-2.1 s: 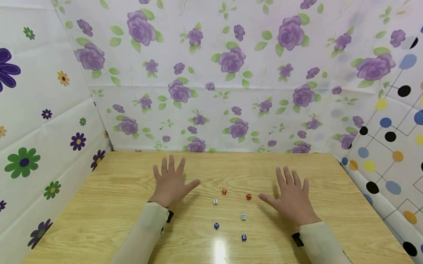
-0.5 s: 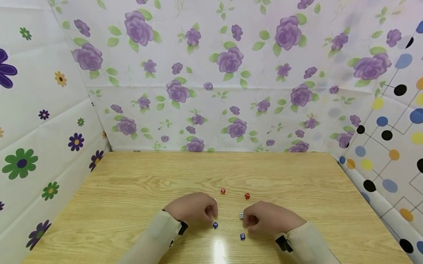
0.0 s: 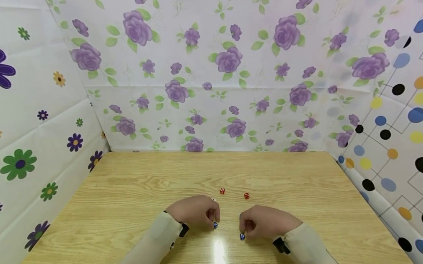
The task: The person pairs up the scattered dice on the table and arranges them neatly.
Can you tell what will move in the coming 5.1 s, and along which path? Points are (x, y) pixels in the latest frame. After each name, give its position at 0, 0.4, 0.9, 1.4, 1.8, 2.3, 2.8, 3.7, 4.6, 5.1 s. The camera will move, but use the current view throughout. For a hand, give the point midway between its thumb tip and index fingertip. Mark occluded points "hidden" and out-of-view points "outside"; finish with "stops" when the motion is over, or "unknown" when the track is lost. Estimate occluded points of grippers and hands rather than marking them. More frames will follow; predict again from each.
blue die: (215, 225) (215, 225) (215, 226) (218, 230) (220, 233) (220, 232) (224, 237) (226, 239) stops
blue die: (242, 236) (242, 237) (241, 237) (241, 237) (239, 238) (240, 238) (238, 237) (237, 238) (235, 241) (235, 242)
left hand: (212, 221) (212, 221) (212, 222) (214, 228) (216, 230) (216, 230) (219, 235) (221, 236) stops
right hand: (241, 231) (239, 234) (239, 234) (239, 233) (238, 234) (238, 235) (237, 234) (237, 234) (235, 239) (234, 239)

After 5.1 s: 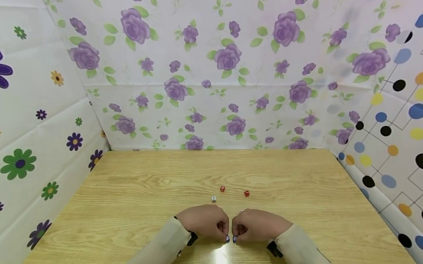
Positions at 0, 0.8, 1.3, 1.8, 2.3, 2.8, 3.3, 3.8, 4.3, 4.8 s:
white die: (213, 199) (213, 199) (213, 199) (213, 199) (212, 204) (216, 211) (217, 212) (219, 213) (223, 214) (222, 215)
left hand: (222, 236) (223, 237) (217, 214) (213, 198) (211, 202) (215, 210) (215, 212) (214, 213) (219, 215) (218, 214)
right hand: (234, 237) (233, 239) (239, 214) (239, 211) (239, 213) stops

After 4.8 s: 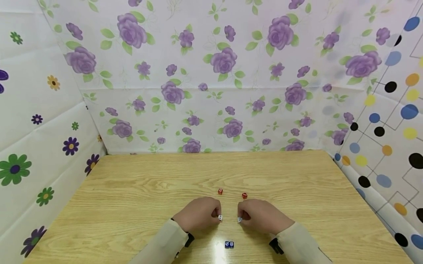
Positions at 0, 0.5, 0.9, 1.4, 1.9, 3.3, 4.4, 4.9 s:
red die: (220, 191) (220, 191) (220, 191) (220, 191) (220, 191) (219, 195) (226, 199) (227, 200)
red die: (245, 196) (245, 196) (245, 196) (245, 196) hidden (245, 196) (237, 201) (236, 201)
left hand: (216, 217) (218, 216) (219, 216) (222, 216) (222, 215) (216, 196) (223, 199) (224, 199)
right hand: (237, 218) (238, 219) (237, 218) (235, 216) (236, 210) (242, 197) (235, 200) (234, 200)

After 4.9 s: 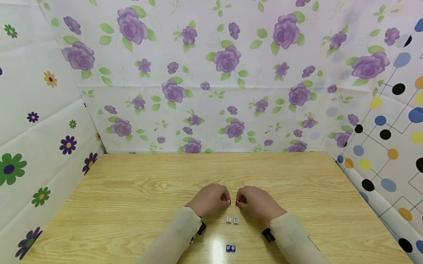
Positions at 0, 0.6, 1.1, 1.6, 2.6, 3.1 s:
left hand: (226, 201) (227, 200) (229, 201) (228, 201) (221, 217) (226, 220)
right hand: (236, 202) (234, 202) (232, 202) (233, 202) (237, 218) (234, 220)

